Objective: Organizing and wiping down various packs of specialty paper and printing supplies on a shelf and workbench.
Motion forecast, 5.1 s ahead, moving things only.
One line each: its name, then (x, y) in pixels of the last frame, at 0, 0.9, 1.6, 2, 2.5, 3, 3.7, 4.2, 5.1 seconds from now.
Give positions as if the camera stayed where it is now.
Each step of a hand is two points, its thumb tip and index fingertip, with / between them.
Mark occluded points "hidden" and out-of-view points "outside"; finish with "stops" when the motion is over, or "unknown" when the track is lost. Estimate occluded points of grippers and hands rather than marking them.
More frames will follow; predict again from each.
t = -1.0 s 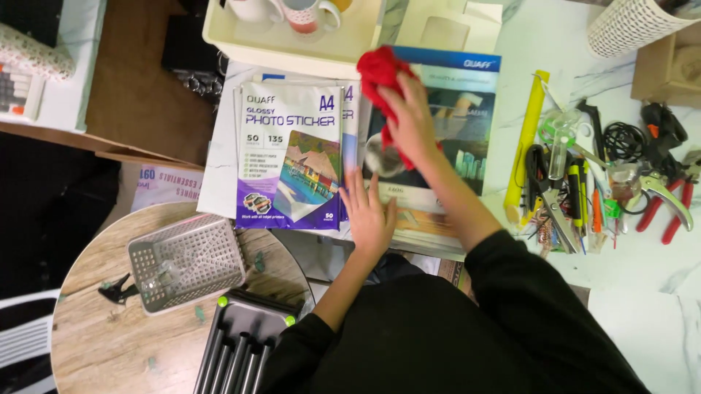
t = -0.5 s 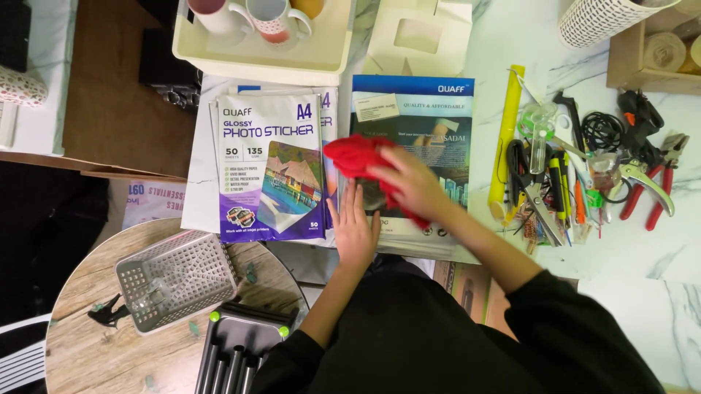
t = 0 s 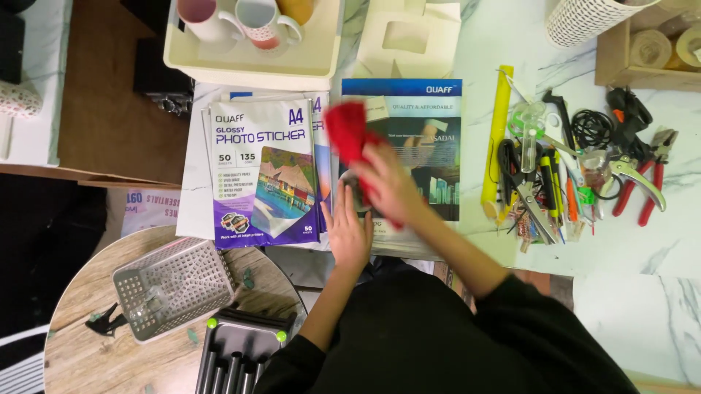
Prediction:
red cloth: (353, 142) (451, 100) (543, 169) (482, 188) (384, 143) (341, 218) (408, 197) (386, 208) (361, 218)
blue Quaff A4 paper pack: (403, 159) (411, 181) (419, 210) (366, 215) (383, 207) (391, 192) (309, 199) (242, 245) (251, 217)
left hand: (370, 215)/(347, 188) (409, 238)/(388, 198) (392, 259)/(396, 228) (320, 243)/(323, 223) (334, 242)/(342, 227) (332, 240)/(342, 224) (286, 280)/(285, 269) (250, 280)/(265, 253) (326, 261)/(325, 249)
right hand: (373, 182)/(359, 163) (472, 118)/(471, 97) (559, 177)/(575, 159) (483, 220)/(486, 204) (390, 170)/(376, 151) (352, 251)/(339, 231) (428, 214)/(421, 190) (403, 226)/(392, 202) (378, 250)/(360, 233)

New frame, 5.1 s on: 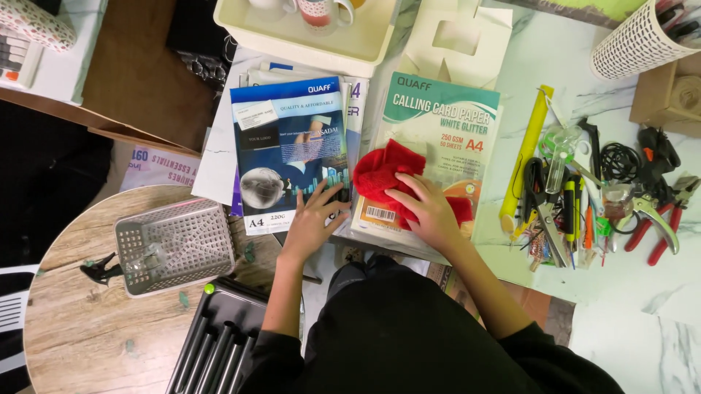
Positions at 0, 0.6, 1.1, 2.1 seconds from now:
red cloth: (392, 177) (392, 173) (392, 193) (408, 186)
blue Quaff A4 paper pack: (291, 154) (291, 149) (302, 164) (302, 164)
left hand: (348, 218)/(348, 208) (324, 219)/(339, 208) (374, 207)/(366, 176) (374, 183)/(367, 157)
right hand: (404, 211)/(390, 190) (401, 208)/(389, 185) (394, 227)/(385, 207) (420, 197)/(421, 167)

